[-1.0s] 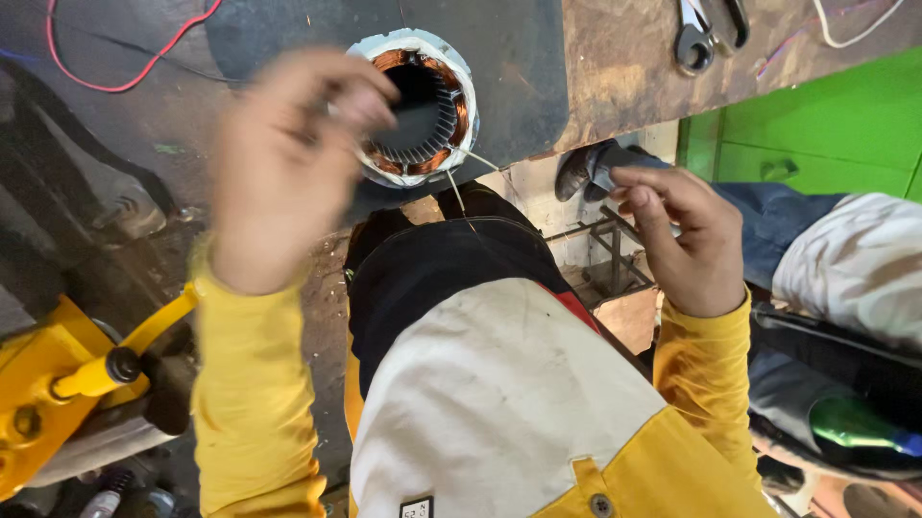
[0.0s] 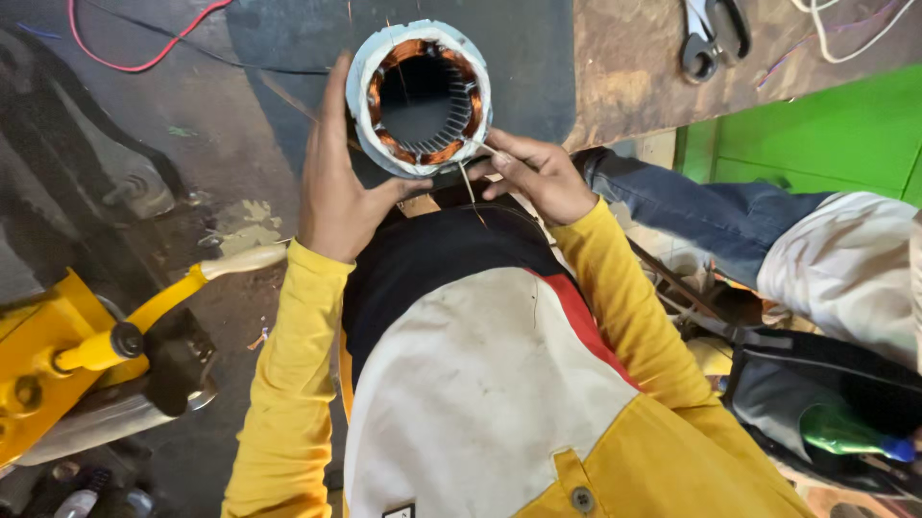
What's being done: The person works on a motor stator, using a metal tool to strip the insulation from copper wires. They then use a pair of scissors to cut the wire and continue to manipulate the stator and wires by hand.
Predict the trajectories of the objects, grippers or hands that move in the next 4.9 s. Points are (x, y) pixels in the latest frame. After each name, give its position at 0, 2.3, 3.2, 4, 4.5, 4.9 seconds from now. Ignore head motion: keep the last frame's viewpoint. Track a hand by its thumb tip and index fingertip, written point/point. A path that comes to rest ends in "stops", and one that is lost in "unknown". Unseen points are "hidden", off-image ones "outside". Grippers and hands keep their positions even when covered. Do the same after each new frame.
motor stator with copper windings: (419, 101) (396, 111) stops
pink and yellow patterned cloth: hidden hidden (501, 85) (511, 77) (521, 72) (520, 72)
left hand: (431, 180)/(339, 63) (515, 229)/(500, 200) (470, 239)/(455, 213) (479, 243)/(462, 214) stops
right hand: (500, 162)/(480, 130) outside (492, 170)/(472, 190) (491, 189)/(484, 189) stops

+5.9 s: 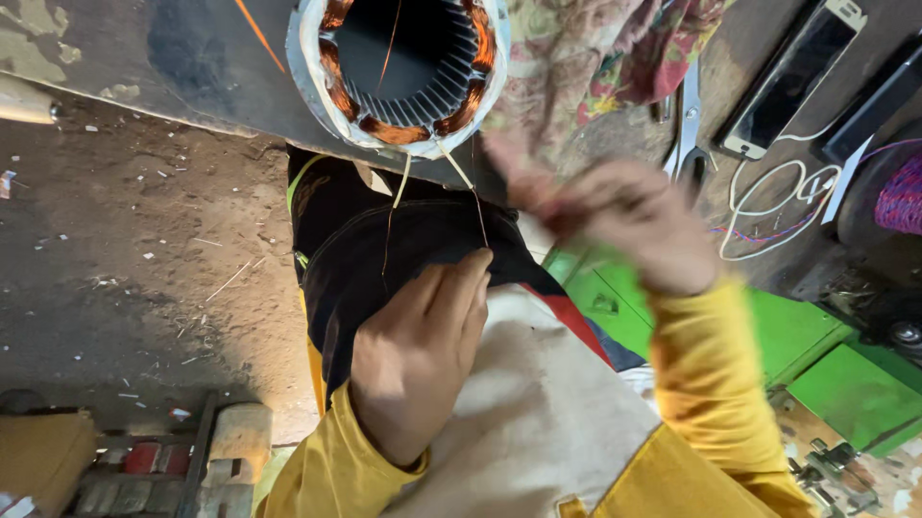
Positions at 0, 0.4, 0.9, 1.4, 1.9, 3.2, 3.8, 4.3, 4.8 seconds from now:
pink and yellow patterned cloth: (598, 69) (750, 37) outside stops
left hand: (483, 288)/(481, 253) (500, 291)/(495, 266) (465, 215)/(474, 161) (536, 174)/(529, 148) (530, 166)/(526, 150) (536, 148)/(533, 131) (529, 163)/(526, 150) (540, 162)/(536, 147) (538, 164)/(531, 156)
right hand: (600, 205)/(582, 192) (732, 118)/(766, 52) (529, 216)/(513, 205) (565, 189)/(570, 175) (567, 180)/(572, 168) (546, 197)/(547, 179) (559, 170)/(559, 158) (552, 213)/(555, 195) (549, 192)/(552, 179)

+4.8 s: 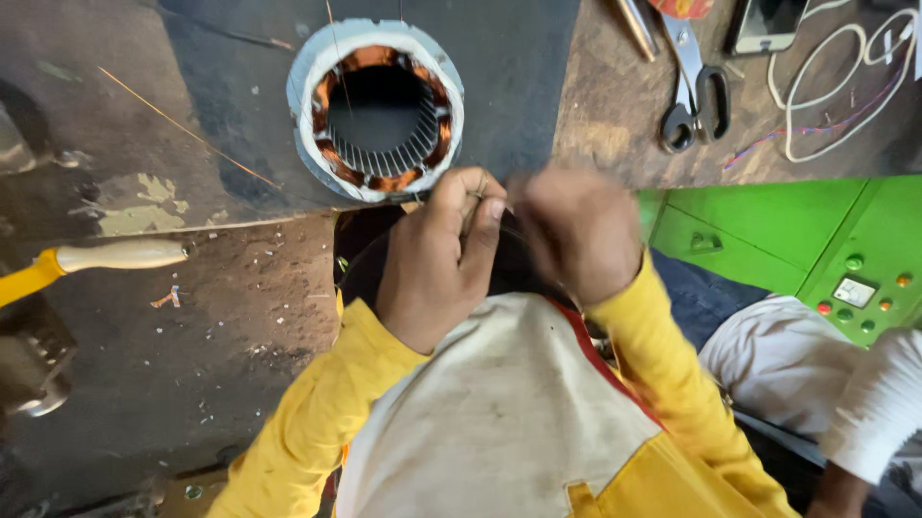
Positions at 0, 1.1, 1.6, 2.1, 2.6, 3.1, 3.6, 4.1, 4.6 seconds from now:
left hand: (499, 200)/(493, 192) (485, 224)/(466, 169) (475, 223)/(496, 182) (480, 224)/(502, 180) (484, 220)/(503, 182) (485, 208)/(497, 171) (485, 202)/(495, 175) (499, 202)/(497, 178) (504, 203)/(500, 179)
right hand: (520, 218)/(517, 208) (540, 239)/(539, 229) (530, 238)/(530, 233) (525, 224)/(521, 217) (535, 211)/(543, 187) (509, 199)/(519, 176) (527, 196)/(523, 187) (521, 192)/(525, 179) (524, 194)/(533, 180)

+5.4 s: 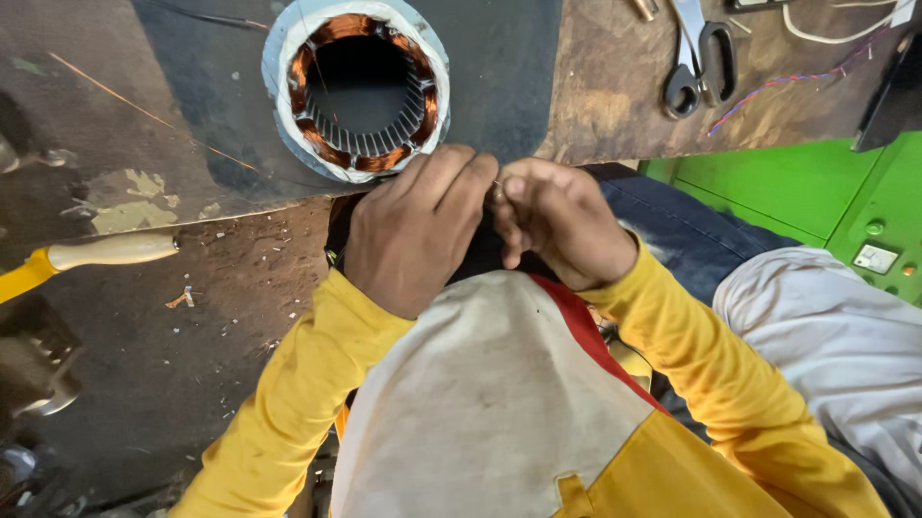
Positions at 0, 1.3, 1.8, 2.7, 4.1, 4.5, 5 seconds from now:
black-handled scissors: (694, 32) (694, 32) (695, 110) (659, 115) (488, 213) (490, 214) (679, 78)
left hand: (475, 195)/(485, 162) (479, 234)/(480, 206) (493, 251)/(490, 231) (477, 233)/(458, 211) (446, 264)/(434, 244) (446, 265)/(441, 253) (526, 179)/(507, 150)
right hand: (519, 184)/(511, 187) (568, 206)/(565, 205) (672, 103)/(710, 40) (664, 192)/(691, 115) (569, 247)/(498, 179) (570, 248)/(495, 187) (608, 196)/(657, 46)

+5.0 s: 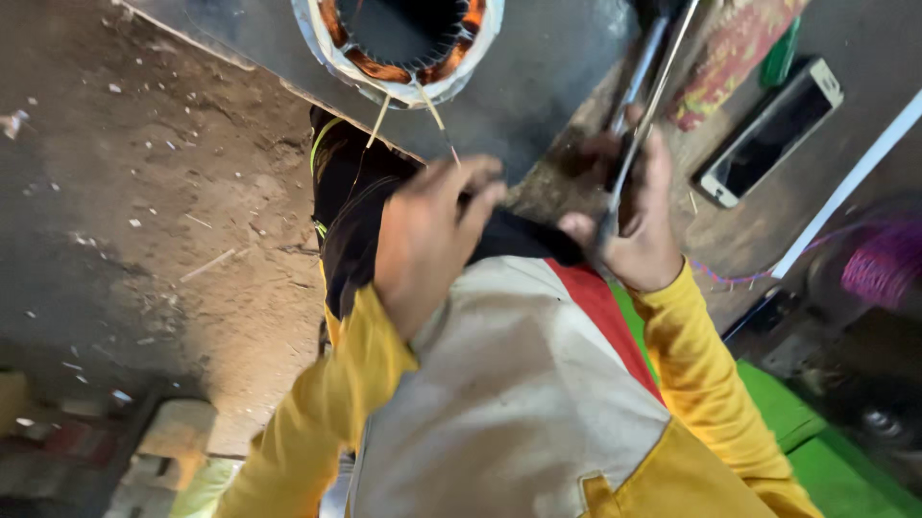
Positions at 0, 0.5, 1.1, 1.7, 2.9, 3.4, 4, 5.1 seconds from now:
motor stator with copper windings: (399, 26) (399, 26) (427, 40) (405, 40) (425, 28) (437, 3) (447, 9) (433, 11)
black-handled scissors: (634, 151) (610, 22) stops
left hand: (495, 191)/(486, 161) (465, 166)/(474, 113) (480, 170)/(476, 135) (477, 162)/(473, 130) (483, 156)/(480, 127) (493, 152)/(479, 125) (496, 137)/(473, 109) (473, 121)/(485, 67)
right hand: (555, 234)/(623, 126) (543, 181)/(560, 144) (511, 193)/(512, 175) (514, 189)/(529, 167) (513, 163)/(517, 147) (507, 150)/(516, 123) (519, 125)/(511, 102) (518, 89)/(535, 65)

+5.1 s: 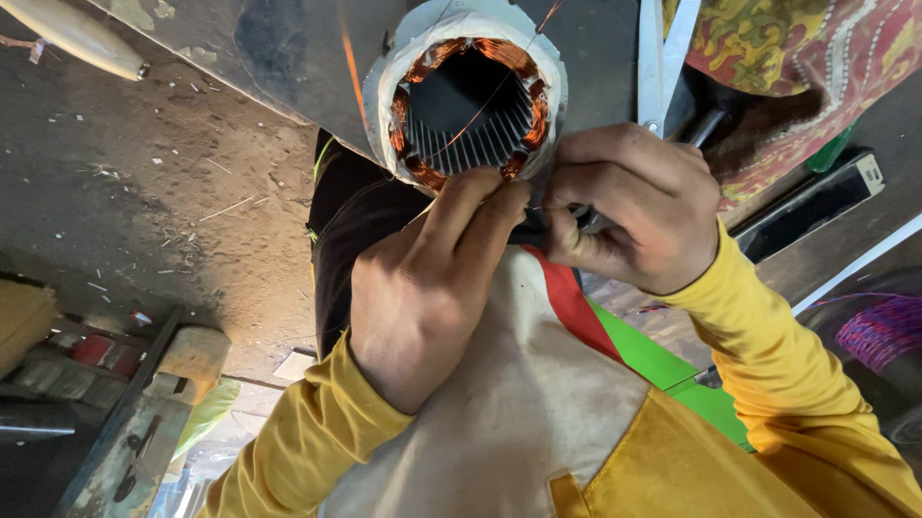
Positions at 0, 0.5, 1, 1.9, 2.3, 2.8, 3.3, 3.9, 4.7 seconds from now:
left hand: (490, 231)/(510, 187) (504, 223)/(509, 196) (512, 222)/(512, 201) (525, 226)/(505, 218) (489, 241)/(480, 205) (485, 230)/(488, 214) (489, 220)/(483, 204) (493, 221)/(486, 193) (468, 217)/(488, 179)
right hand: (542, 200)/(563, 185) (535, 199)/(553, 183) (531, 211)/(543, 186) (563, 210)/(558, 178) (530, 220)/(520, 205) (530, 209)/(532, 194) (519, 216)/(522, 200) (509, 198)/(524, 185) (512, 187)/(518, 176)

